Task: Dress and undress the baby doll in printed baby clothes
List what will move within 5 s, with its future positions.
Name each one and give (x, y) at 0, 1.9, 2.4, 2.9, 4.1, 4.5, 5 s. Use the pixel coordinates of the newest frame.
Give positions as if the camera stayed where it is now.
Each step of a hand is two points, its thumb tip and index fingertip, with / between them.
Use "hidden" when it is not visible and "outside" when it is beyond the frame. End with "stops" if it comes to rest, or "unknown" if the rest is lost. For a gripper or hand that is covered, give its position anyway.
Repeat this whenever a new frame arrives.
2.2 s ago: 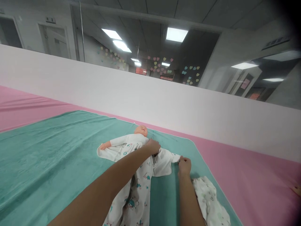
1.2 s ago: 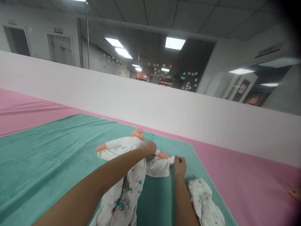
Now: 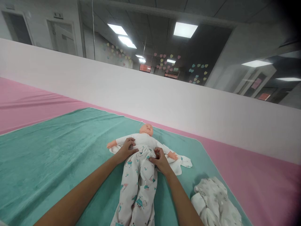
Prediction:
baby doll with white cloth body: (143, 143) (139, 168) stops
baby pants with teal print: (138, 184) (136, 214) (135, 221) (134, 217) hidden hidden hidden
right hand: (150, 158)/(154, 152) (150, 201)/(153, 199) outside/(150, 206) outside/(150, 209) unknown

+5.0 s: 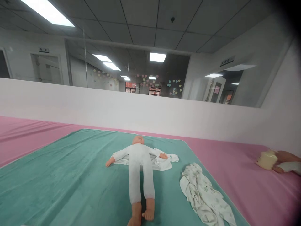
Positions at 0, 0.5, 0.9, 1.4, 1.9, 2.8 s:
baby pants with teal print: hidden (158, 214) (148, 204) (133, 182) (99, 190) hidden

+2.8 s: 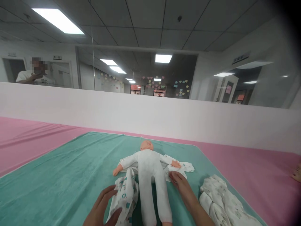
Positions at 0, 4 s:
white baby top with teal print: (174, 171) (158, 165)
right hand: (173, 172)/(170, 172) (175, 161)/(173, 159)

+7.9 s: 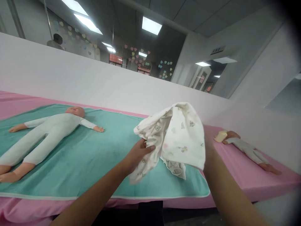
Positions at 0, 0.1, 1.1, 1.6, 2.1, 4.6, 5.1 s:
white baby top with green animal print: (178, 133) (173, 139) (227, 130) (196, 135) (165, 139) hidden (127, 143)
white baby pants with green animal print: (175, 168) (145, 163) (170, 163) (180, 163) stops

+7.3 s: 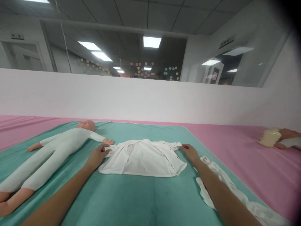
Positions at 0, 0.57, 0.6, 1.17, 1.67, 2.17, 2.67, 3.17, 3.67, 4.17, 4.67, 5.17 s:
white baby top with green animal print: (145, 158) (145, 155) (145, 156) (147, 158) (147, 158) (147, 158) (147, 158) (146, 158) (147, 157) (144, 158) (144, 162) (139, 160)
left hand: (110, 149)/(108, 147) (108, 143)/(106, 138) (108, 144)/(106, 138) (122, 157)/(124, 148) (121, 159)/(123, 151) (121, 158)/(122, 152) (121, 158)/(122, 152) (120, 158)/(122, 152) (134, 175)/(141, 168) (123, 166)/(126, 169) (122, 173)/(123, 177) (130, 170)/(137, 162)

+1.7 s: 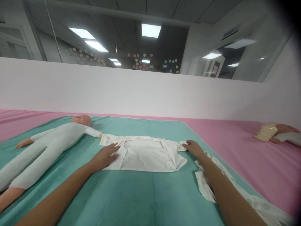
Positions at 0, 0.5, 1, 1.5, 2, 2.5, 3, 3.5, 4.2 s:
white baby top with green animal print: (146, 154) (146, 154) (146, 154) (145, 153) (146, 153) (143, 154) (143, 158) (137, 157) (135, 159)
left hand: (118, 155)/(121, 147) (119, 155)/(120, 148) (119, 155)/(120, 148) (118, 155)/(120, 148) (133, 172)/(139, 165) (121, 163)/(124, 166) (119, 170)/(121, 175) (128, 167)/(135, 158) (126, 166)/(129, 166)
right hand: (184, 144)/(186, 143) (189, 142)/(190, 143) (187, 145)/(187, 139) (169, 151)/(170, 144) (165, 151)/(165, 142) (172, 169)/(165, 167) (173, 172)/(169, 175) (138, 156)/(141, 148) (133, 155)/(140, 146)

